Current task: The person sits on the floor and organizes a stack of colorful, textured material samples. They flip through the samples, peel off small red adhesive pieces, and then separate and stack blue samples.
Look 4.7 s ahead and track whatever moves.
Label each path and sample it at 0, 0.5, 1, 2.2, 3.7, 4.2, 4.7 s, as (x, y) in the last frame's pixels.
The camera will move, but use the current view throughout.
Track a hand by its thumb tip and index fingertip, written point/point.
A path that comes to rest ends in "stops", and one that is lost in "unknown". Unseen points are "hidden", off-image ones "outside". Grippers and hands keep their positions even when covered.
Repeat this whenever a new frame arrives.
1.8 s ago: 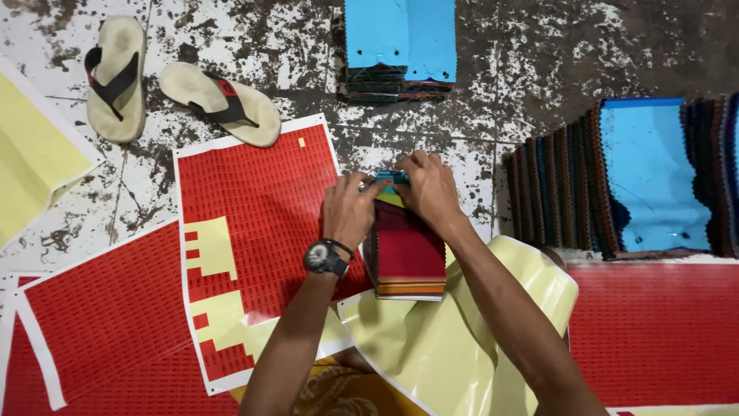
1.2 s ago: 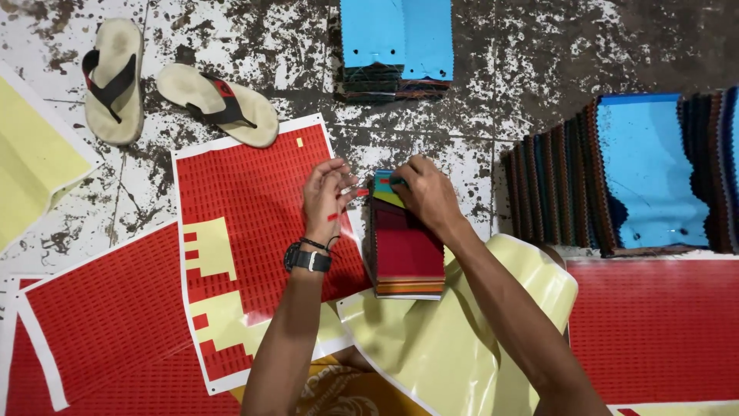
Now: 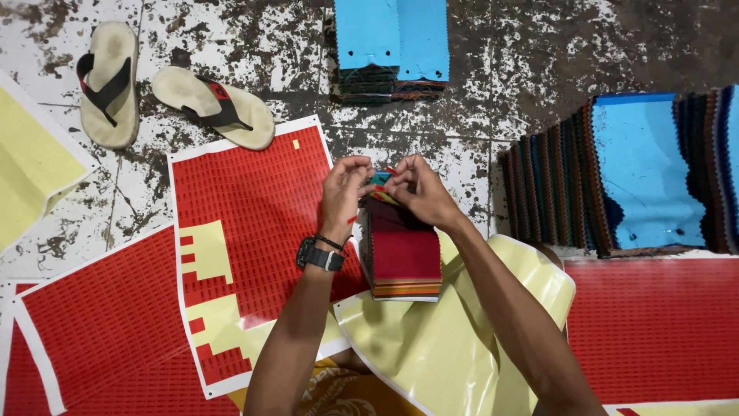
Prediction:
small red sticker: (391, 171) (389, 172) (381, 184) hidden hidden hidden hidden
small red sticker: (351, 220) (353, 225) hidden hidden hidden hidden (367, 209)
left hand: (362, 168)/(367, 160) (364, 174)/(368, 164) (355, 189)/(363, 181) (354, 195)/(370, 181) (364, 202)/(378, 189) (361, 203)/(375, 186) (371, 160)/(384, 156)
right hand: (391, 191)/(396, 172) (387, 194)/(395, 171) (388, 188)/(397, 171) (395, 182)/(394, 176) (385, 190)/(387, 187) (396, 183)/(398, 179) (383, 209)/(378, 203)

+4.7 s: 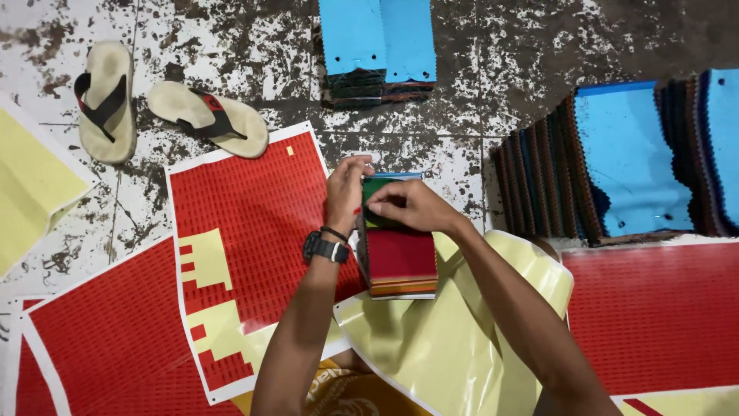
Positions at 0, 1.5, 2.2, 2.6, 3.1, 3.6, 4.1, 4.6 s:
small red sticker: (357, 211) (385, 162) (376, 173) (373, 187) hidden hidden hidden hidden
left hand: (358, 164)/(371, 159) (362, 195)/(367, 180) (363, 208)/(364, 210) (354, 199)/(357, 193) (355, 202)/(372, 191) (348, 196)/(356, 185) (368, 220)/(377, 198) (376, 216)/(381, 204)
right hand: (373, 211)/(367, 205) (396, 166)/(391, 165) (385, 179)/(383, 175) (380, 191)/(377, 191) (384, 199)/(383, 197) (394, 181)/(397, 188) (405, 226)/(388, 194) (402, 221)/(398, 211)

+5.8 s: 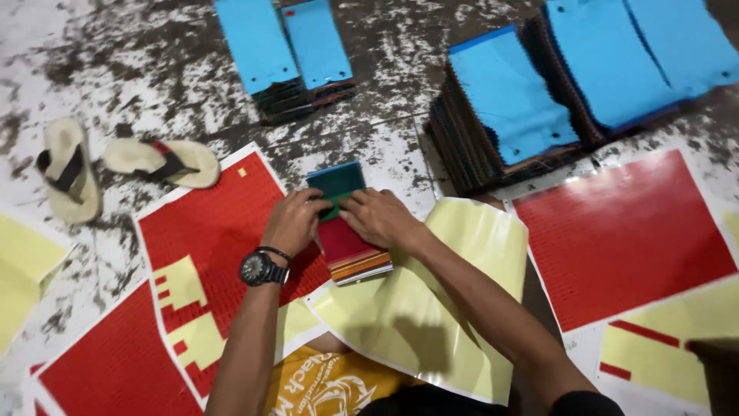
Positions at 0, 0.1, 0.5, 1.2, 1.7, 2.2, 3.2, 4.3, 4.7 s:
partly peeled red sticker sheet: (231, 266) (231, 266) (231, 266) (184, 296) (187, 304) (192, 306) (206, 305) stops
left hand: (315, 216)/(328, 208) (315, 215)/(326, 204) (231, 309)/(226, 295) (218, 374)/(210, 340) (225, 361)/(185, 353) (265, 346)/(254, 329) (271, 361)/(261, 340) (268, 366)/(233, 336) (258, 361)/(225, 339)
right hand: (343, 213)/(343, 207) (342, 210)/(337, 200) (319, 259)/(304, 249) (244, 386)/(221, 375) (265, 347)/(261, 322) (269, 345)/(270, 322) (283, 352)/(284, 347) (286, 363)/(276, 350) (276, 349)/(276, 333)

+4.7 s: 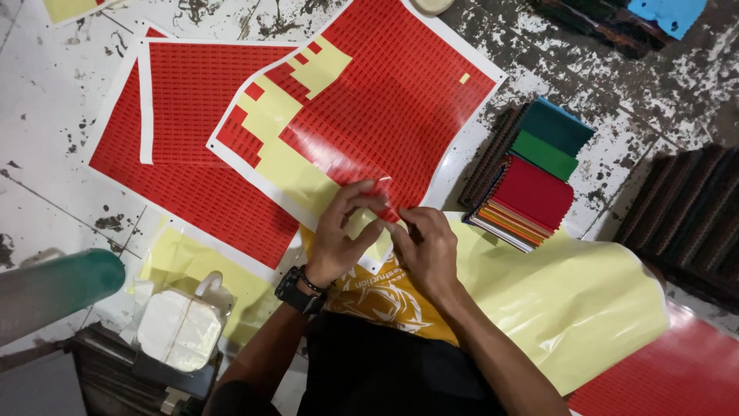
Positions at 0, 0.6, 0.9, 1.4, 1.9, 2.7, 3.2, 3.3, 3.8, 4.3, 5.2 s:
small red sticker: hidden hidden hidden hidden hidden hidden (343, 252) (342, 253) (335, 252) (338, 239) (550, 183)
left hand: (384, 223)/(374, 179) (380, 228)/(378, 177) (387, 228)/(371, 176) (374, 220)/(357, 176) (387, 232)/(367, 181) (360, 210)/(347, 177) (346, 201)/(344, 173) (346, 202)/(345, 173) (336, 203)/(339, 172) (327, 190)/(332, 172) (606, 139)/(596, 162)
right hand: (391, 222)/(402, 210) (390, 229)/(397, 226) (398, 240)/(401, 225) (388, 219)/(391, 211) (388, 240)/(391, 229) (380, 226)/(387, 224) (385, 217)/(395, 204) (377, 211)/(392, 195) (378, 213)/(376, 212) (342, 254)/(357, 236) (618, 177)/(615, 168)

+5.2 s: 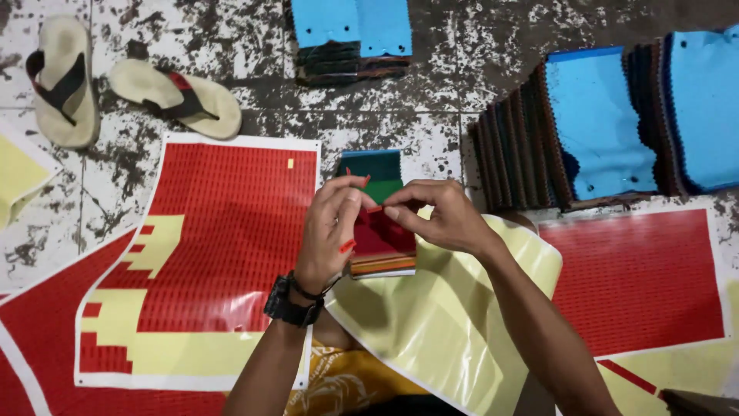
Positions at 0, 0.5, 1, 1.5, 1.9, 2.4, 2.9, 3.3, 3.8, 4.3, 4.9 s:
small red sticker: (373, 209) (363, 162) (349, 163) (350, 164) (351, 164) hidden hidden hidden hidden hidden hidden
small red sticker: (346, 245) hidden hidden hidden (324, 197) (336, 204) (330, 203) (324, 202) (317, 201) (328, 199) (322, 199)
left hand: (355, 193)/(372, 205) (334, 176)/(338, 166) (329, 180)/(342, 173) (334, 176)/(348, 169) (313, 176)/(323, 155) (335, 183)/(349, 155) (324, 187)/(339, 172) (334, 177)/(346, 169) (319, 174)/(327, 144) (323, 174)/(331, 153) (331, 176)/(342, 170)
right hand: (389, 210)/(385, 203) (373, 164)/(370, 163) (359, 167)/(356, 167) (373, 168)/(366, 153) (366, 159)/(372, 165) (358, 182)/(355, 177) (357, 167)/(356, 170) (365, 168)/(361, 150) (358, 192)/(359, 183) (360, 173)/(358, 172) (360, 177)/(363, 172)

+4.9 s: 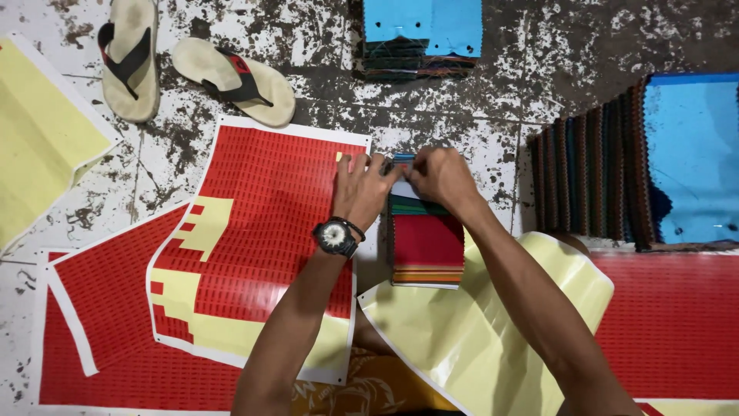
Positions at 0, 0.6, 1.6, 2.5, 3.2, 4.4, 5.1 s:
small red sticker: hidden (367, 187) hidden (401, 190) (405, 180) (404, 169) (404, 169)
left hand: (383, 176)/(395, 171) (374, 166)/(383, 142) (387, 180)/(399, 174) (410, 160)/(409, 151) (374, 152)/(379, 143) (380, 174)/(391, 160) (374, 172)/(385, 165)
right hand: (411, 180)/(413, 175) (414, 198)/(408, 188) (407, 174)/(410, 174) (409, 196)/(405, 192) (420, 187)/(412, 187) (416, 168)/(420, 166) (415, 164)/(423, 172)

